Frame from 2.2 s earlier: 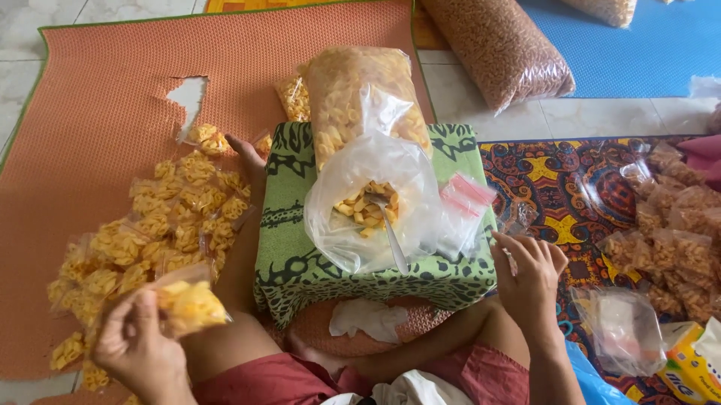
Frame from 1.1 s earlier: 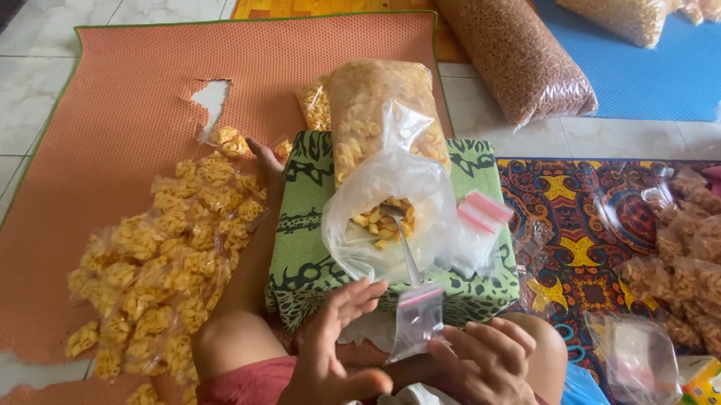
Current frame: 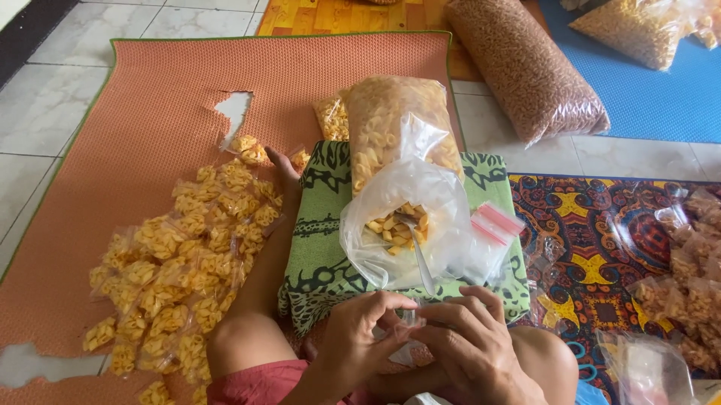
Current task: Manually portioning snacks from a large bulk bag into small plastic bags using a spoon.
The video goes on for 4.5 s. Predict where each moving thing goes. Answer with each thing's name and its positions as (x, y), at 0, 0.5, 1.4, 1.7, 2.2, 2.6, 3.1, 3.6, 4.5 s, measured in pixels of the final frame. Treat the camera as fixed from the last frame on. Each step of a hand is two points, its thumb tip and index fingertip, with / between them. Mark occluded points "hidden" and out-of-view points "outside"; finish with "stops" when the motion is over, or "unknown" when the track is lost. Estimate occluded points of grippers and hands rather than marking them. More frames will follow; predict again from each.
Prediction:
small clear zip bag with red seal: (406, 328) (389, 306) (354, 298) (352, 301) (357, 308) (380, 312) (381, 320) (361, 307) (361, 298)
metal spoon: (418, 252) (418, 252) (418, 252) (418, 252) (409, 239) (402, 228) (432, 237) (450, 256) (480, 288)
left hand: (416, 334)/(414, 304) (392, 303)/(402, 279) (374, 304)/(372, 277) (370, 302)/(366, 277) (373, 308)/(368, 281) (392, 316)/(385, 292) (394, 317)/(388, 289) (381, 313)/(368, 283) (380, 307)/(363, 274)
right hand: (415, 353)/(410, 332) (385, 379)/(397, 323) (449, 313)/(449, 268) (418, 273)/(407, 252) (411, 236)/(392, 208) (413, 258)/(401, 232) (448, 266)/(442, 254) (470, 275)/(467, 267) (544, 299)/(532, 292)

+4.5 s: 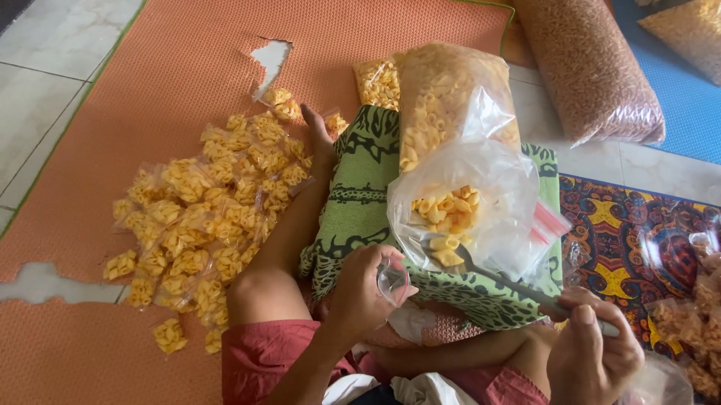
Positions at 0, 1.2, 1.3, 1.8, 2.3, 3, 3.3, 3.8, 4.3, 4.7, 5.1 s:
small clear zip bag with red seal: (393, 281) (404, 286) (402, 291) (395, 285) (387, 283) (391, 279) (405, 288) (401, 288) (395, 305) (400, 302) (396, 296)
metal spoon: (518, 289) (448, 308) (434, 317) (502, 243) (464, 244) (507, 288) (462, 284) (476, 283) (438, 316) (438, 321) (480, 233)
left hand: (411, 292)/(399, 257) (419, 293)/(407, 271) (425, 297)/(413, 263) (424, 296)/(405, 262) (413, 287)/(397, 259) (406, 284)/(398, 260) (418, 297)/(405, 265) (420, 304)/(402, 268) (415, 324)/(421, 285) (417, 333)/(426, 285) (419, 320)/(417, 273)
right hand: (589, 311)/(576, 302) (469, 356)/(475, 350) (455, 360)/(461, 351) (536, 284)/(531, 283) (482, 265)/(479, 265) (578, 294)/(568, 290) (495, 278)/(491, 282) (513, 300)/(523, 301) (495, 356)/(476, 328) (490, 379)/(480, 349) (505, 246)/(499, 245)

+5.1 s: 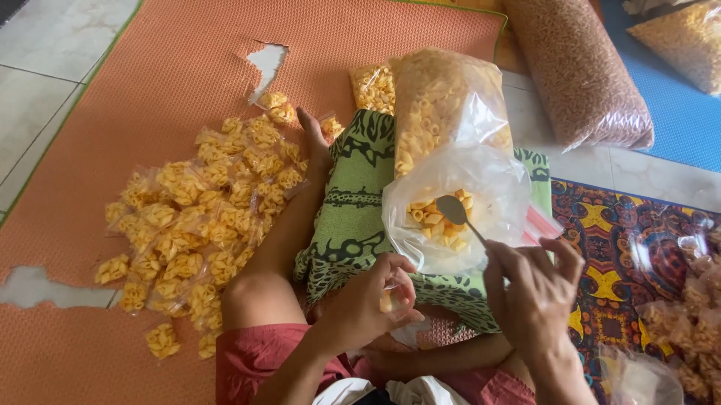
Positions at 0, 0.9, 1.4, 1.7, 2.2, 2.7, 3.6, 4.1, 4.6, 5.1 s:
small clear zip bag with red seal: (393, 297) (390, 283) (398, 285) (406, 282) (400, 275) (399, 279) (398, 285) (393, 286) (391, 288) (396, 281)
metal spoon: (477, 234) (501, 257) (496, 309) (481, 310) (476, 306) (484, 317) (448, 309) (450, 227) (442, 243) (499, 258)
left hand: (417, 321)/(414, 274) (408, 290)/(401, 250) (411, 292)/(402, 238) (411, 295)/(406, 239) (415, 289)/(400, 237) (416, 291)/(402, 241) (415, 293)/(403, 239) (411, 295)/(399, 236) (412, 297)/(396, 236) (416, 288)/(399, 231)
right hand: (501, 248)/(495, 246) (541, 275)/(530, 274) (554, 323)/(537, 322) (505, 331)/(498, 333) (506, 349)/(508, 355) (521, 369)/(530, 366) (468, 365)/(480, 366) (453, 241)/(455, 244) (455, 264)/(455, 262) (535, 282)/(528, 280)

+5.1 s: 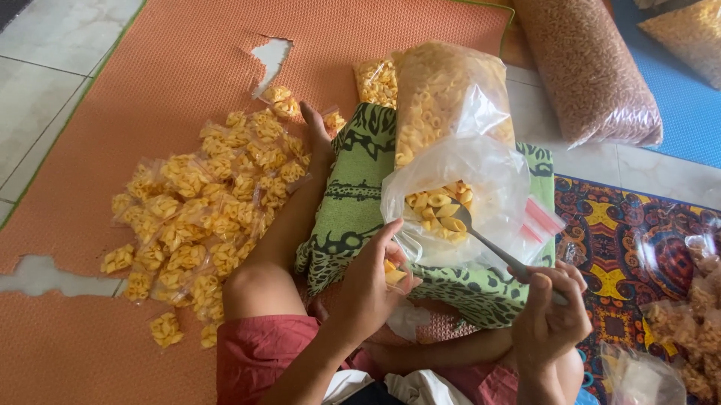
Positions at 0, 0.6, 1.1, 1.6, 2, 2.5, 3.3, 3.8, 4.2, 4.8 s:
small clear zip bag with red seal: (394, 273) (408, 276) (454, 242) (454, 235) (442, 234) (438, 229) (457, 227) (453, 226) (451, 232) (444, 239)
metal spoon: (499, 252) (503, 312) (662, 309) (645, 242) (592, 234) (510, 258) stops
left hand: (415, 281)/(398, 224) (414, 287)/(407, 222) (479, 265)/(468, 174) (478, 250)/(479, 198) (458, 250)/(455, 211) (459, 244)/(449, 208) (472, 258)/(460, 191) (463, 247)/(448, 191) (461, 248)/(444, 187) (456, 261)/(443, 193)
right hand: (535, 276)/(527, 274) (549, 326)/(537, 327) (592, 212)/(586, 232) (619, 165)/(603, 184) (627, 199)/(605, 206) (504, 228)/(527, 210) (480, 240)/(484, 232) (471, 242)/(475, 213) (469, 243)/(486, 204) (471, 253)/(468, 241)

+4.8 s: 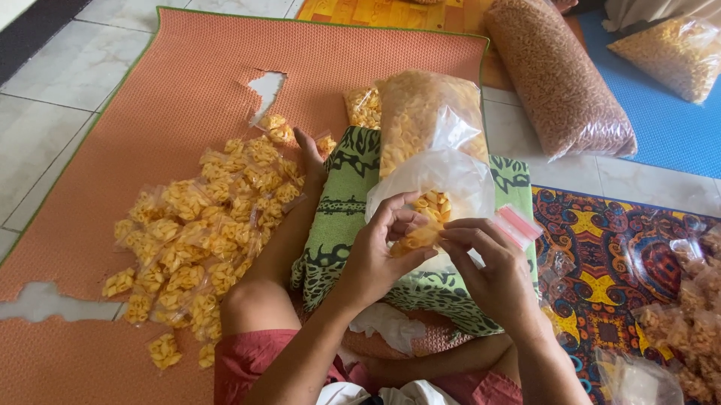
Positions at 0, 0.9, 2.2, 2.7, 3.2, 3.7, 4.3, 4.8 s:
small clear zip bag with red seal: (421, 237) (418, 285) (414, 277) (414, 277) (411, 270) (409, 275) (409, 268) (422, 273)
left hand: (433, 257)/(418, 195) (429, 310)/(418, 247) (418, 292)/(422, 264) (420, 305)/(422, 260) (404, 269)/(413, 257) (407, 257)/(409, 260) (411, 248)/(408, 235) (407, 262)/(402, 237)
right hand: (447, 249)/(443, 238) (448, 296)/(439, 284) (430, 300)/(422, 262) (442, 282)/(438, 273) (423, 280)/(423, 249) (427, 265)/(436, 261) (428, 265)/(432, 242) (421, 296)/(438, 248)

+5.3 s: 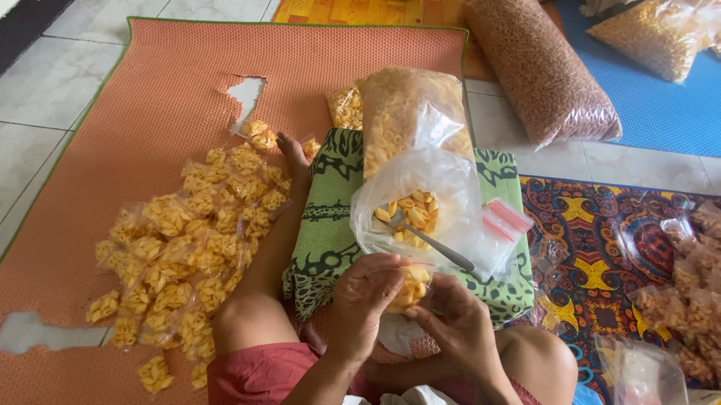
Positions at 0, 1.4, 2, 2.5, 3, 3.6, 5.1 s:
small clear zip bag with red seal: (409, 286) (412, 298) (418, 316) (424, 326) (427, 337) (415, 348) (401, 303)
left hand: (401, 284)/(399, 261) (407, 284)/(408, 277) (402, 305)/(397, 296) (415, 318)/(405, 311) (419, 333)/(412, 321) (425, 358)/(415, 330) (395, 301)/(369, 257)
right hand: (410, 318)/(418, 282) (432, 303)/(434, 286) (451, 318)/(449, 314) (447, 331)/(451, 322) (440, 339)/(445, 339) (429, 351)/(432, 353) (421, 306)/(428, 309)

